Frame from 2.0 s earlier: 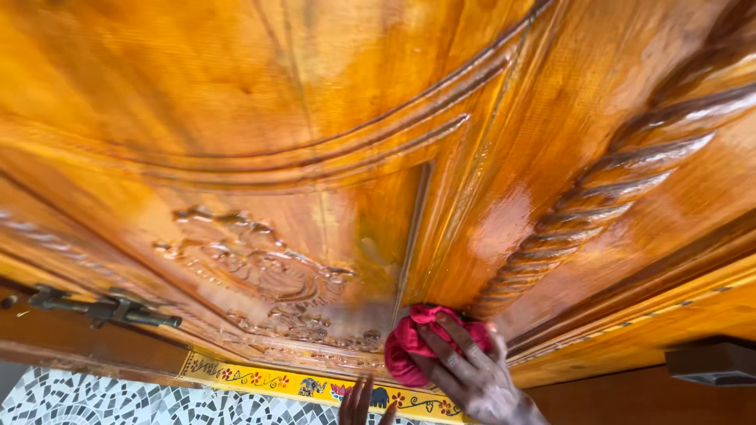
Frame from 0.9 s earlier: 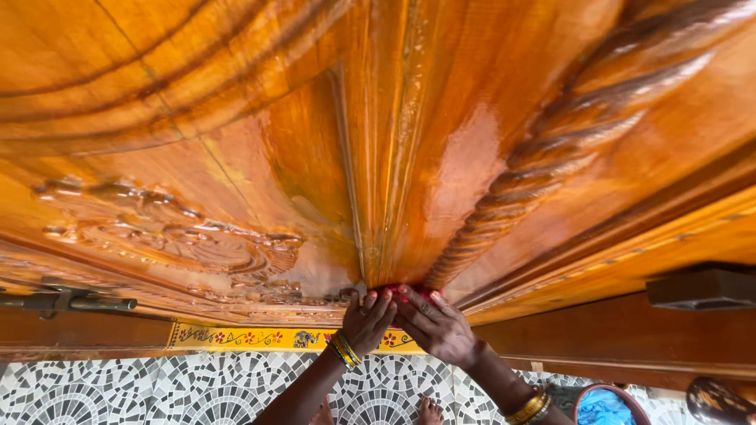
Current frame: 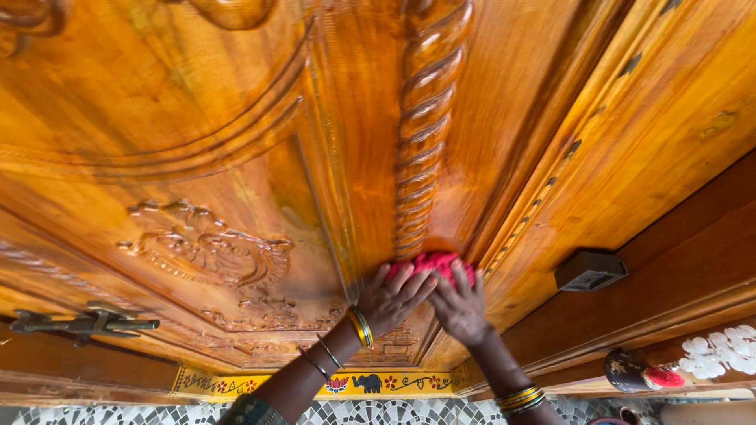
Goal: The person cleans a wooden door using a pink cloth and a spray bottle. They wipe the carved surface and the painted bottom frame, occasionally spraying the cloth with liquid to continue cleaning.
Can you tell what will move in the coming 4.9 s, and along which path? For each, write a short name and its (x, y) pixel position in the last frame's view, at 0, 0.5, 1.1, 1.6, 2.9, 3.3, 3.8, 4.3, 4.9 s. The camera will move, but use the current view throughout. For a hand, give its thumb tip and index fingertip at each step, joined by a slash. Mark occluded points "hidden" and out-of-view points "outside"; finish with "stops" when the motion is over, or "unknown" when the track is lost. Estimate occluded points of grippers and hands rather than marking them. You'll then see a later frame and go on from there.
pink cloth: (432, 267) (471, 269) (480, 240) (640, 171) (521, 333) (503, 394) (490, 394) (488, 380) (493, 374)
left hand: (418, 296)/(434, 279) (468, 321)/(481, 305) (465, 286)/(486, 264) (599, 225)/(645, 207) (496, 366)/(507, 351) (472, 410)/(484, 397) (459, 418)/(475, 407) (453, 399)/(470, 390) (451, 386)/(474, 382)
right hand: (435, 298)/(425, 284) (469, 311)/(467, 303) (446, 282)/(475, 265) (602, 242)/(627, 212) (491, 358)/(500, 346) (480, 395)/(500, 382) (469, 398)/(486, 392) (469, 380)/(485, 378) (471, 379)/(487, 372)

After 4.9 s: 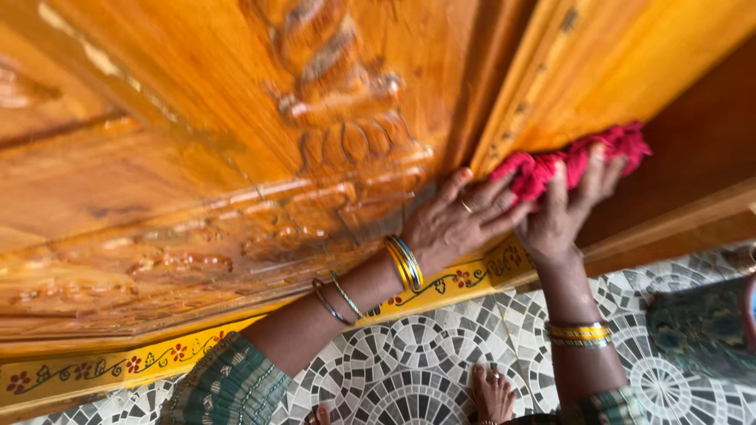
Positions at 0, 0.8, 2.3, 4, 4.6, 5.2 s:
pink cloth: (569, 163) (496, 189) (455, 256) hidden (462, 238) (444, 268)
left hand: (485, 215)/(532, 191) (456, 227)/(482, 200) (451, 277)/(454, 269) (445, 43)/(454, 2) (434, 265)/(445, 245) (426, 286)/(438, 269)
right hand: (520, 192)/(557, 161) (457, 228)/(489, 187) (462, 260)/(467, 249) (490, 40)/outside (456, 255)/(446, 239) (450, 290)/(444, 271)

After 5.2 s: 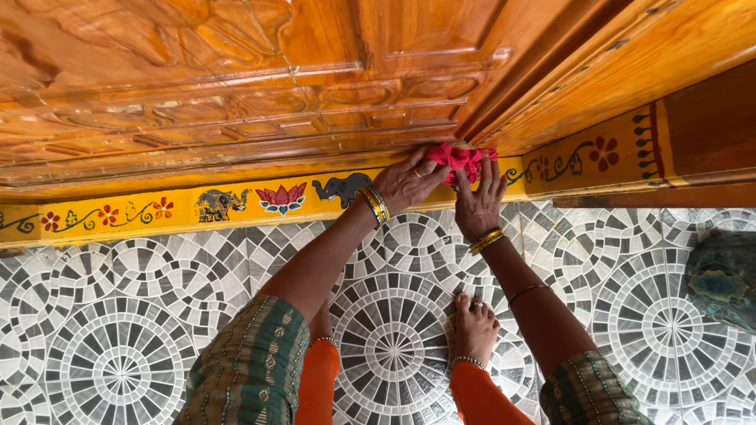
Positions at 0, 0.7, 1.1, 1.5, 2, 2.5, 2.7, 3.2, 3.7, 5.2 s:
pink cloth: (461, 159) (442, 177) (426, 180) (427, 168) (451, 121) hidden hidden outside outside (441, 120)
left hand: (431, 179)/(454, 159) (417, 196)/(429, 176) (414, 199)/(423, 180) (407, 204)/(419, 177) (430, 144)/(446, 127) unknown
right hand: (459, 189)/(459, 164) (449, 204)/(447, 173) (444, 197)/(443, 182) (432, 192)/(427, 161) (473, 161)/(485, 130) unknown

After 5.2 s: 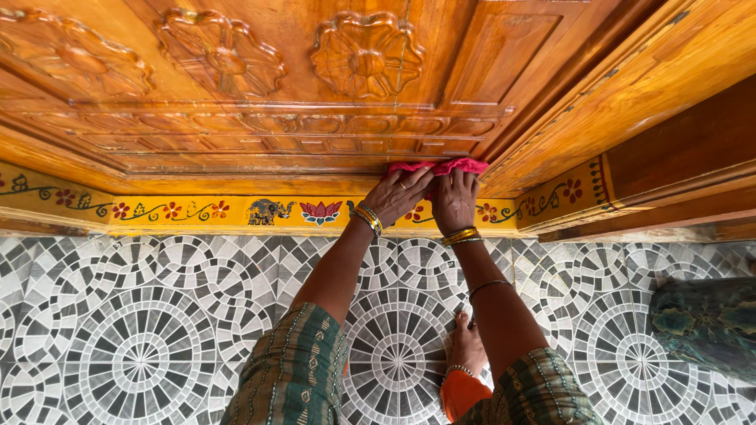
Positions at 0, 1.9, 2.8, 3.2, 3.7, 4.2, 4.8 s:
pink cloth: (439, 168) hidden (426, 104) (425, 129) (410, 157) (399, 176) (395, 180)

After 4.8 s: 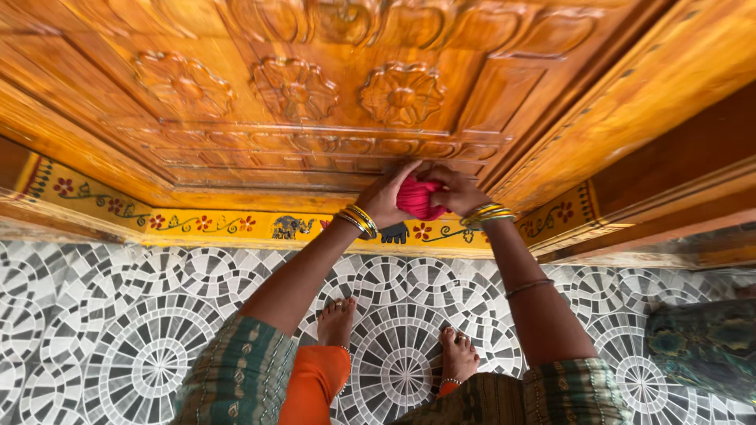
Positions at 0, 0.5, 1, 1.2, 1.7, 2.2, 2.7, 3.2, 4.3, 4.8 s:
pink cloth: (419, 197) (440, 220) (437, 209) (444, 209) (506, 236) (736, 412) outside outside outside outside
left hand: (419, 220)/(421, 163) (426, 200)/(427, 195) (434, 213)/(427, 185) (439, 206)/(432, 183) (506, 237)/(503, 211) (725, 404)/(729, 379) outside outside outside outside
right hand: (436, 203)/(423, 185) (476, 208)/(482, 185) (449, 212)/(454, 192) (453, 213)/(458, 198) (509, 245)/(520, 229) outside/(741, 416) outside outside outside outside

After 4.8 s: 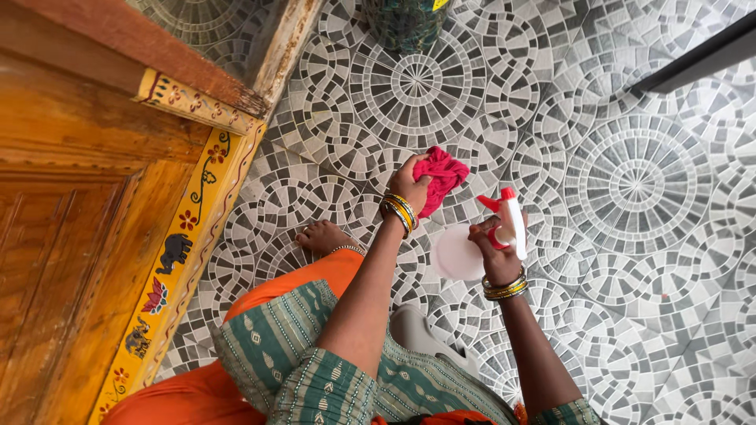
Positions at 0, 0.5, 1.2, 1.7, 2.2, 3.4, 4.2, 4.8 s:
pink cloth: (438, 177) (469, 134) (447, 115) (448, 113) (449, 114) (463, 126) (452, 121) (464, 137)
white spray bottle with red nozzle: (478, 243) (487, 236) (469, 233) (470, 228) (479, 219) (472, 224) (474, 222) (484, 230)
left hand: (429, 178)/(426, 157) (452, 136)/(450, 102) (425, 125)/(427, 81) (430, 126)/(433, 81) (430, 123)/(433, 80) (438, 137)/(442, 92) (432, 121)/(432, 82) (446, 133)/(451, 96)
right hand: (476, 234)/(486, 221) (480, 221)/(485, 217) (459, 204)/(465, 203) (456, 198)/(462, 199) (468, 186)/(476, 188) (460, 192)/(472, 192) (459, 189)/(469, 164) (465, 197)/(474, 188)

